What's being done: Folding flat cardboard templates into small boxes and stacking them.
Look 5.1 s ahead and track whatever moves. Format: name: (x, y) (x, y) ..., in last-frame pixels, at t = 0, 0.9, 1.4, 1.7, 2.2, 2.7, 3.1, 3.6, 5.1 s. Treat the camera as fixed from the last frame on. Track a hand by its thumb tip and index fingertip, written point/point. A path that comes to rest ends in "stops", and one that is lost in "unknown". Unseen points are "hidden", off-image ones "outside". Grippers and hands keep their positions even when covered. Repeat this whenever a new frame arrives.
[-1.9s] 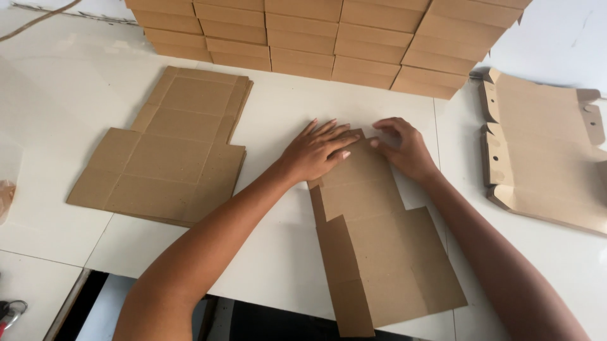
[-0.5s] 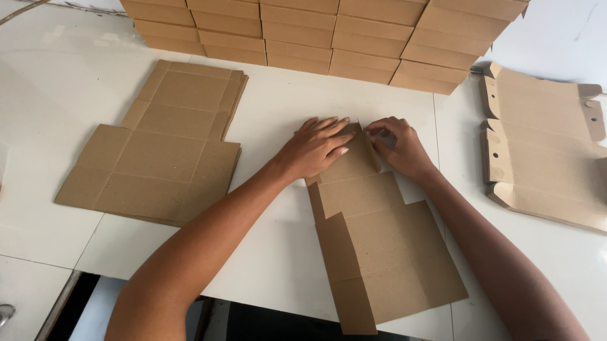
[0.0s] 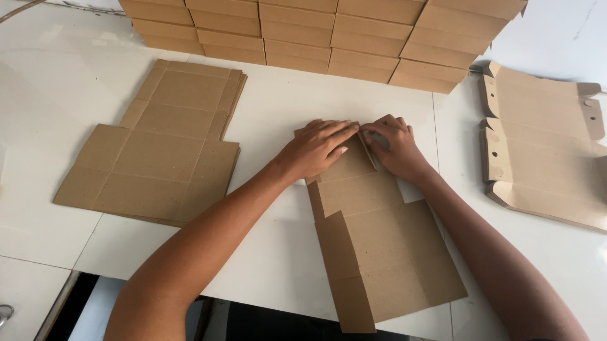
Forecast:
left hand: (344, 147)/(360, 128) (350, 154)/(357, 141) (354, 152)/(352, 145) (352, 153)/(353, 146) (349, 150)/(358, 139) (358, 158)/(353, 145) (361, 160)/(368, 144) (361, 160)/(358, 154) (373, 173)/(370, 139)
right hand: (369, 141)/(364, 129) (361, 150)/(356, 130) (363, 191)/(371, 159) (354, 178)/(366, 144) (350, 165)/(355, 131) (368, 215)/(372, 176) (394, 193)/(401, 168) (394, 190)/(393, 168) (383, 197)/(380, 158)

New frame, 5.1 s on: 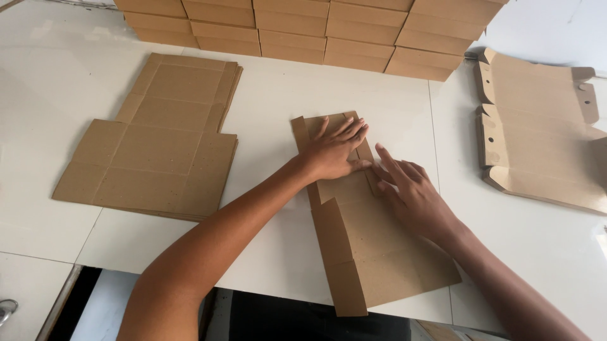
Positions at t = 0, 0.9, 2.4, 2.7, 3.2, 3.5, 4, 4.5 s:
brown cardboard box template: (360, 206) (360, 204) (356, 203) (350, 199) stops
left hand: (370, 161)/(367, 128) (374, 174)/(366, 129) (369, 170)/(374, 137) (365, 161)/(368, 135) (361, 155)/(368, 139) (369, 165)/(365, 156) (369, 217)/(372, 159) (369, 213)/(371, 159)
right hand: (381, 184)/(377, 145) (378, 171)/(375, 164) (396, 198)/(397, 187) (399, 189)/(409, 183) (385, 198)/(377, 189) (376, 203)/(377, 186) (376, 189)/(374, 183) (374, 194)/(375, 179)

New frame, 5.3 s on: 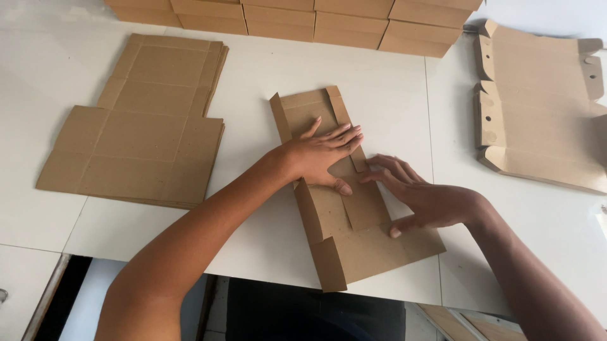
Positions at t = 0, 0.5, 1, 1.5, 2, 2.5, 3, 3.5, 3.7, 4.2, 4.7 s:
brown cardboard box template: (336, 181) (327, 167) (328, 163) (330, 161) (327, 161) (318, 162) (316, 164) stops
left hand: (358, 195)/(361, 139) (282, 72)/(287, 69) (285, 72)/(286, 68) (293, 74)/(300, 69) (367, 181)/(363, 166) (350, 165)/(366, 152) (363, 208)/(353, 153) (358, 212)/(353, 151) (359, 213)/(353, 150) (358, 213)/(352, 150) (344, 177)/(341, 131)
right hand: (381, 242)/(363, 180) (400, 201)/(405, 182) (405, 237)/(406, 197) (393, 178)/(381, 177) (395, 157)/(358, 169) (348, 195)/(359, 184) (368, 204)/(365, 191) (370, 199)/(370, 194) (373, 209)/(377, 207) (382, 235)/(388, 232) (387, 233)/(387, 188)

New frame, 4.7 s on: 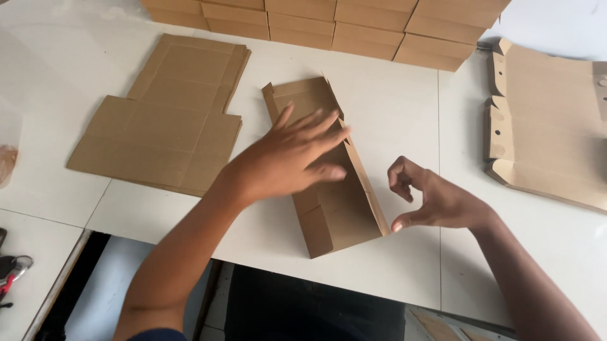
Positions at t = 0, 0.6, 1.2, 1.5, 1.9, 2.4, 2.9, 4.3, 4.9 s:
brown cardboard box template: (324, 166) (316, 165) (314, 151) (318, 143) (361, 133) (375, 127) (367, 126) (370, 147) (367, 148)
left hand: (351, 173)/(351, 132) (319, 215)/(301, 174) (291, 184)/(283, 140) (287, 171)/(273, 119) (320, 155)/(305, 99) (349, 139)/(349, 123) (336, 124)/(334, 113) (338, 122)/(351, 95) (333, 121)/(352, 109)
right hand: (389, 233)/(392, 191) (360, 233)/(352, 171) (365, 152)/(356, 122) (359, 152)/(353, 132) (399, 166)/(411, 111) (392, 142)/(391, 120) (395, 145)/(409, 109) (418, 139)/(434, 112) (422, 141)/(419, 117)

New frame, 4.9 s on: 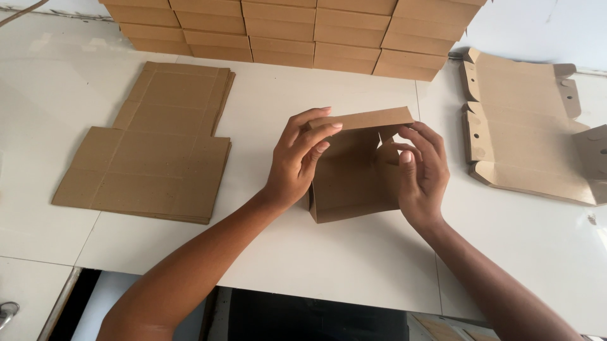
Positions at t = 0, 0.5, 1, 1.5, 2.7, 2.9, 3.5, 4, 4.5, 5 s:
brown cardboard box template: (357, 163) (354, 173) (349, 170) (354, 164) (346, 172) (346, 168) (349, 150) (359, 162) (355, 163) (350, 165)
left hand: (322, 139)/(339, 127) (306, 126)/(323, 119) (306, 125)/(316, 114) (309, 145)/(330, 122) (313, 130)/(317, 119) (309, 124)/(317, 130) (307, 115)/(302, 142) (336, 166)/(335, 129) (325, 153)/(330, 134) (329, 167)/(333, 129)
right hand: (408, 152)/(403, 130) (410, 216)/(404, 124) (397, 233)/(387, 143) (375, 152)/(386, 124) (407, 214)/(423, 112) (388, 250)/(411, 149) (364, 161)/(373, 116) (397, 154)/(397, 122) (397, 220)/(394, 138) (388, 201)/(379, 163)

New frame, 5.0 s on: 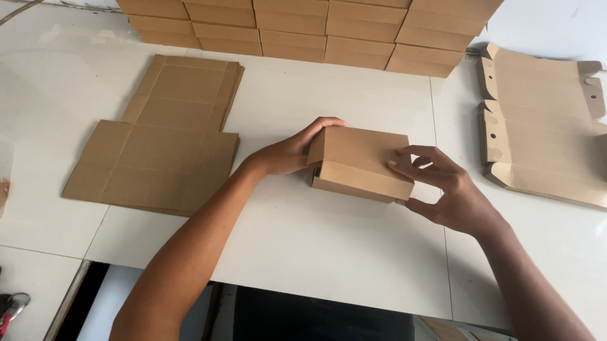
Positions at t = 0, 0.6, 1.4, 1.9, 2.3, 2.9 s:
brown cardboard box template: (361, 164) (373, 143) (372, 139) stops
left hand: (340, 166)/(344, 127) (329, 150)/(341, 111) (320, 156)/(341, 122) (325, 165)/(341, 123) (336, 157)/(340, 130) (336, 155)/(337, 133)
right hand: (400, 202)/(391, 163) (411, 177)/(408, 140) (406, 172)/(406, 138) (408, 173)/(403, 140) (410, 171)/(404, 140) (394, 180)/(405, 136)

